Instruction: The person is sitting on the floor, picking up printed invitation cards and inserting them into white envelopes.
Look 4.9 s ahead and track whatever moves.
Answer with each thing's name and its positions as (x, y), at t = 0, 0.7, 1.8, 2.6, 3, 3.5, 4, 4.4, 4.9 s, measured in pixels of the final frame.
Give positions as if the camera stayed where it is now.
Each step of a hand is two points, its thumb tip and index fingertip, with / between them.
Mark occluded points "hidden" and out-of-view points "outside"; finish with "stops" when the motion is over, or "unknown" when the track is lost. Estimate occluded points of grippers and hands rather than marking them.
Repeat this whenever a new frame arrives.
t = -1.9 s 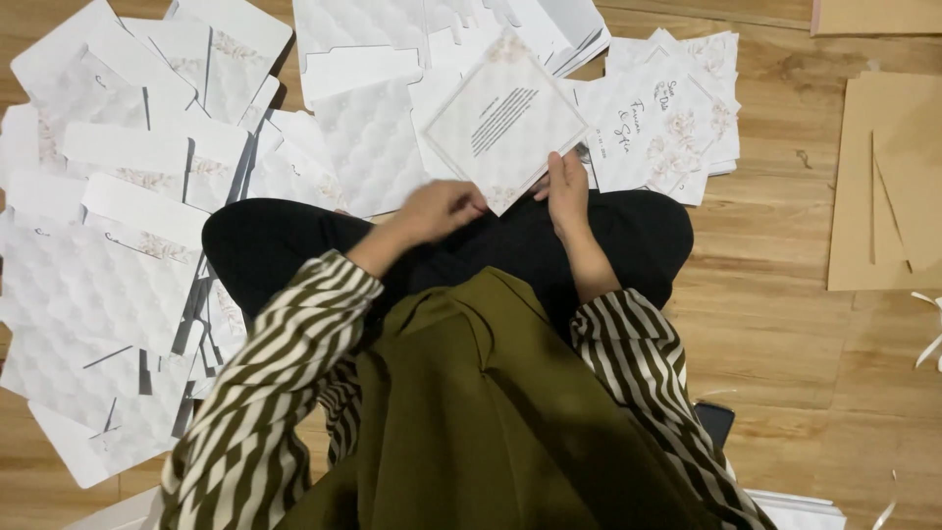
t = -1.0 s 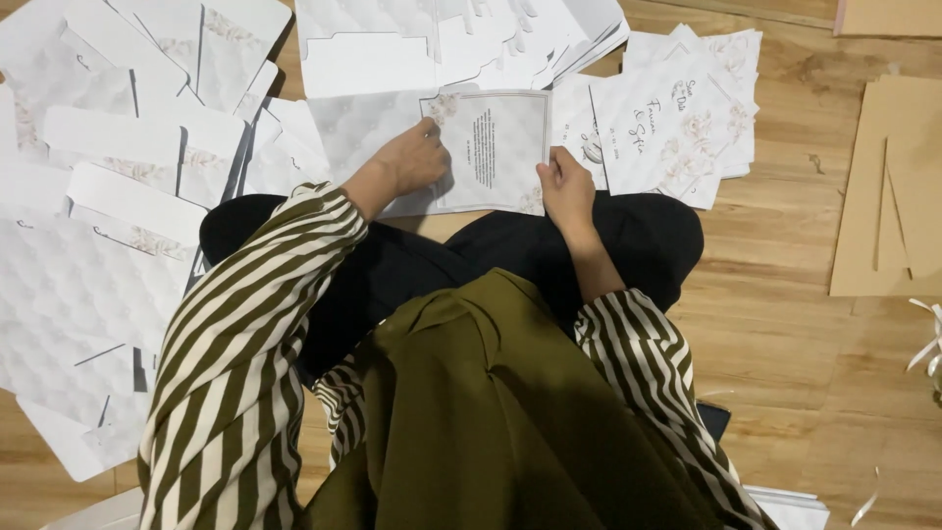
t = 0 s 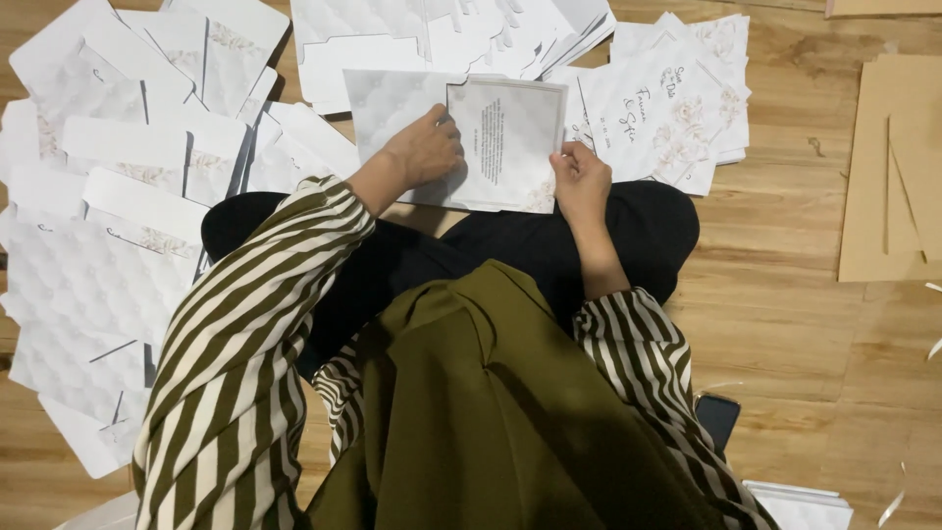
floral printed invitation card: (503, 144) (505, 147) hidden hidden hidden hidden hidden (505, 169) (512, 156)
white quilted-pattern envelope: (412, 130) (450, 155) (315, 65) (114, 275) (114, 275) (108, 263) (330, 101) (455, 162) (456, 158)
floral Save the Date card: (652, 103) (652, 103) (652, 103) (647, 120) (651, 108) (639, 108) (613, 94) stops
left hand: (430, 155)/(442, 158) (487, 179)/(495, 180) (290, 93)/(248, 112) (335, 151)/(310, 119) (366, 157)/(358, 131) (139, 255)/(111, 293) (244, 118)/(229, 101) (380, 150)/(398, 141) (387, 145)/(396, 144)
right hand: (555, 157)/(557, 152) (517, 176)/(516, 170) (570, 143)/(583, 127) (689, 134)/(700, 117) (671, 142)/(706, 122) (658, 138)/(695, 121) (578, 154)/(572, 145) (507, 174)/(510, 172) (511, 172)/(513, 171)

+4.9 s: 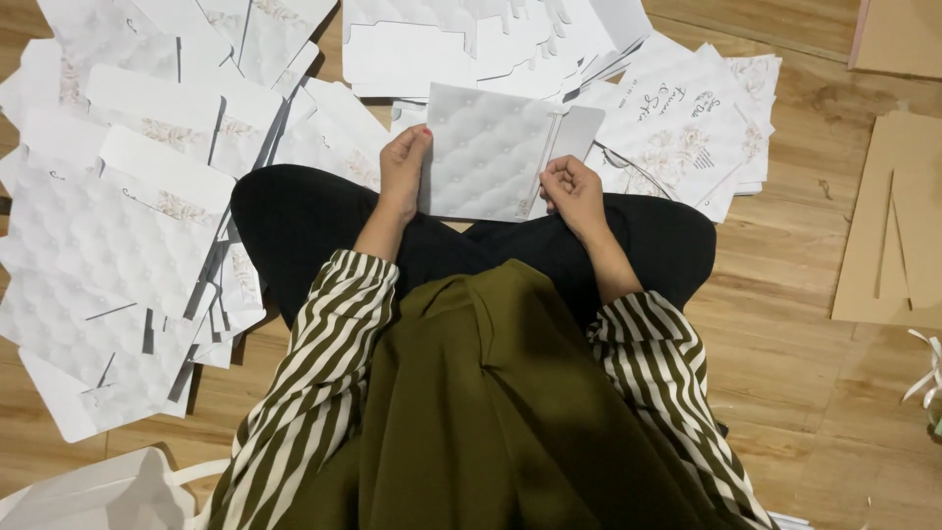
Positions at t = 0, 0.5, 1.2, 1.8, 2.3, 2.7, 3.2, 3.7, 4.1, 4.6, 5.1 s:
floral printed invitation card: (548, 159) (546, 161) (539, 169) (542, 162) (561, 144) (574, 132) (588, 135) (560, 142) (592, 145) (586, 145) (572, 140)
white quilted-pattern envelope: (495, 155) (494, 164) (488, 177) (489, 173) (506, 150) (517, 143) (513, 132) (485, 120) (466, 125) (460, 128) (460, 121)
left hand: (425, 133)/(434, 133) (426, 153)/(428, 145) (415, 134)/(415, 130) (411, 129)/(417, 127) (434, 170)/(436, 172) (452, 201)/(447, 193) (424, 180)/(430, 175) (407, 172)/(413, 166) (389, 165)/(392, 160) (400, 166)/(392, 158) (451, 145)/(450, 169)
right hand: (544, 174)/(545, 174) (547, 179)/(547, 179) (542, 195)/(542, 193) (549, 186)/(547, 185) (560, 169)/(560, 169) (576, 158)/(576, 156) (595, 157)/(594, 156) (599, 157)/(599, 155) (652, 152)/(657, 143) (636, 172)/(639, 149) (606, 160)/(615, 148)

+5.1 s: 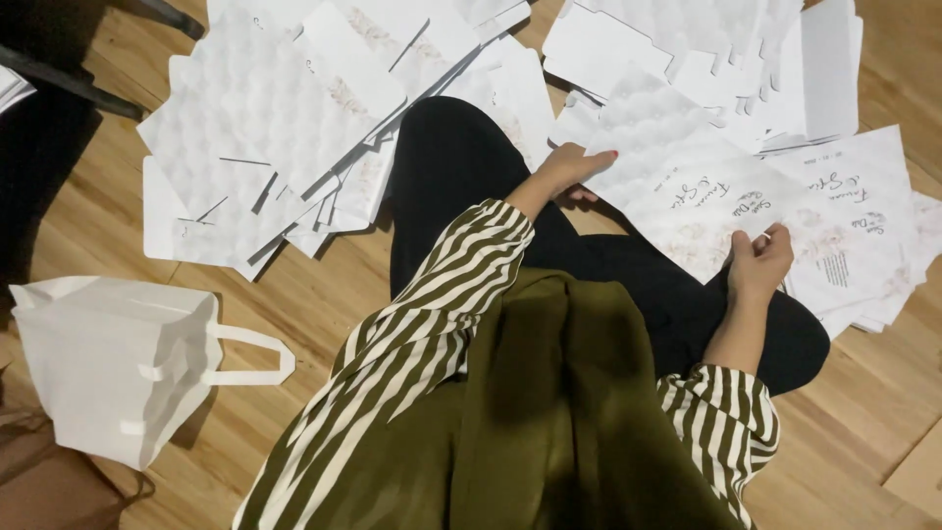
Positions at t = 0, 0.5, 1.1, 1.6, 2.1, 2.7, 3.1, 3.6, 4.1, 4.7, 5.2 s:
floral printed invitation card: (717, 203) (794, 196) (743, 202) (743, 206) (726, 212) (719, 208) (706, 217) (703, 214) (704, 215) hidden hidden
white quilted-pattern envelope: (633, 140) (649, 143) (662, 140) (649, 145) (661, 161) (660, 162) (663, 175) (643, 182) (672, 188) (671, 172) outside
left hand: (611, 158)/(592, 180) (600, 144)/(598, 144) (610, 134)/(610, 150) (591, 135)/(587, 159) (597, 139)/(591, 170) (593, 144)/(586, 176) (617, 163)/(602, 184) (624, 178)/(599, 177) (631, 202)/(612, 199) (631, 197)/(610, 187) (336, 45)/(271, 42)
right hand: (742, 236)/(758, 229) (795, 252)/(813, 249) (768, 243)/(774, 241) (774, 246)/(776, 243) (771, 239)/(774, 235) (738, 236)/(735, 239) (720, 238)/(737, 231) (730, 236)/(733, 231) (710, 223)/(707, 216) (688, 226)/(686, 222) (698, 230)/(693, 230)

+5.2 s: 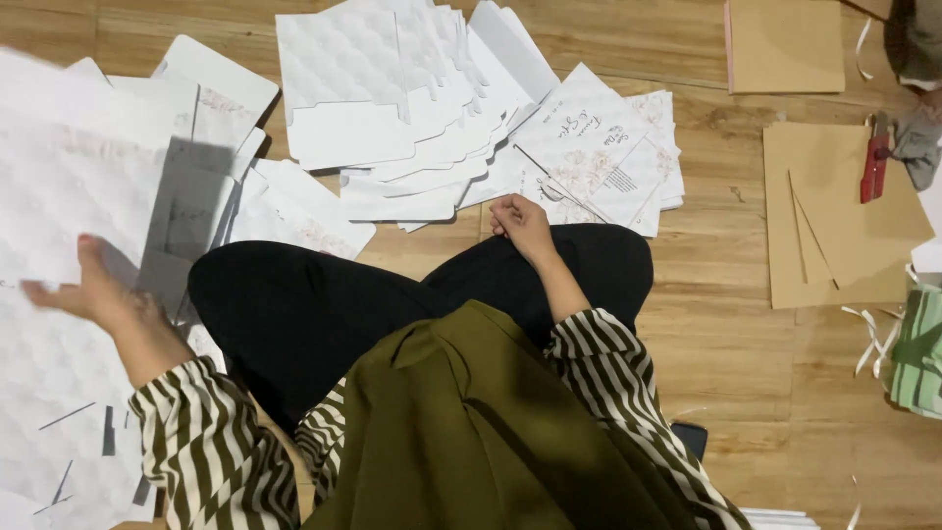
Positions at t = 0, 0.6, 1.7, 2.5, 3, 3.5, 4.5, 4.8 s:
white quilted-pattern envelope: (81, 169) (136, 245) stops
floral Save the Date card: (580, 130) (580, 130) (600, 158) (592, 146) (587, 147) (583, 158) (531, 153) (908, 69)
white quilted-pattern envelope: (343, 84) (343, 84) (430, 180) (411, 177) (403, 183) (386, 199) (402, 166) (404, 188)
left hand: (94, 245)/(20, 279) (289, 116)/(252, 101) (420, 214)/(423, 209) (431, 222)/(431, 206) (468, 209)/(472, 198) (519, 188)/(516, 185) (403, 205)/(428, 188) (379, 228)/(429, 203)
right hand: (497, 211)/(493, 212) (485, 224)/(485, 224) (596, 186)/(619, 191) (588, 174)/(620, 169) (589, 173)/(630, 161) (599, 181)/(624, 171) (574, 171)/(581, 163) (906, 91)/(935, 80)

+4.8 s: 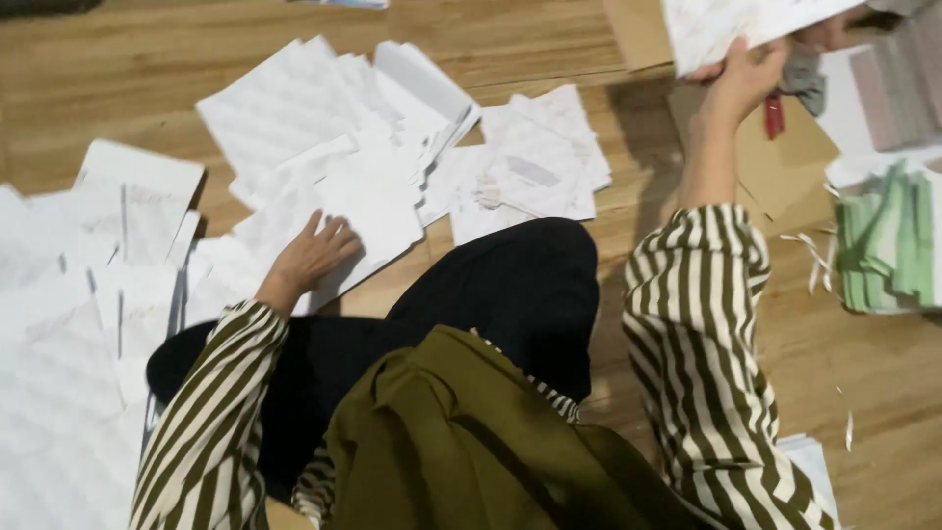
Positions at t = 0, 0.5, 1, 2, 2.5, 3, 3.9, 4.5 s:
floral Save the Date card: (736, 22) (547, 52) (415, 199) (403, 226) (406, 229) hidden hidden hidden
white quilted-pattern envelope: (327, 228) (343, 243) (362, 267) (345, 257) (357, 252) (376, 226) (42, 422) (56, 408)
left hand: (312, 273)/(354, 238) (359, 272)/(357, 260) (382, 278)/(379, 266) (376, 269)/(386, 266) (390, 260)/(395, 262) (396, 231)/(414, 213) outside (302, 250)/(261, 217)
right hand: (743, 41)/(764, 27) (605, 80)/(612, 61) (466, 182)/(460, 168) (447, 202)/(445, 206) (424, 233)/(429, 231) (423, 225)/(417, 226) (495, 202)/(516, 169) (483, 211)/(509, 154)

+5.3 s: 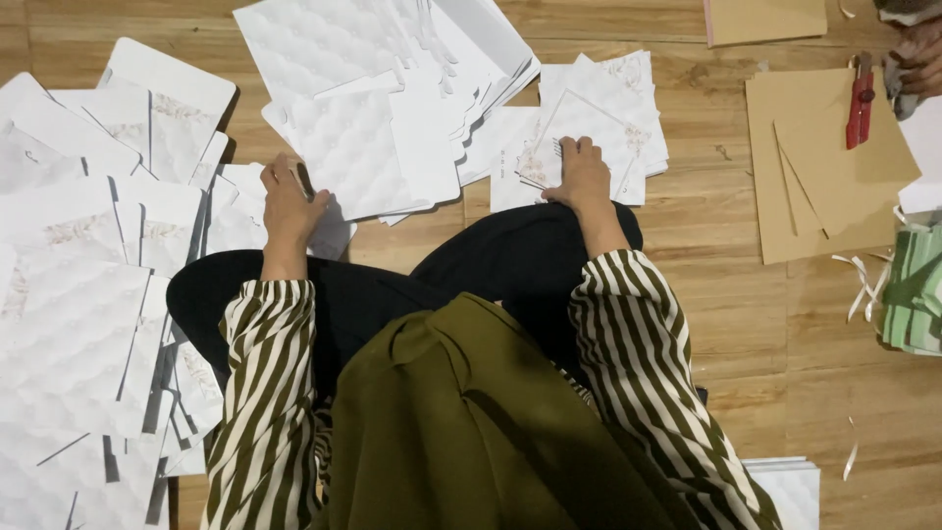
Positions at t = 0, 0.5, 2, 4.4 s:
right hand: (546, 197)/(566, 144) (547, 189)/(558, 151) outside (548, 144)/(557, 101)

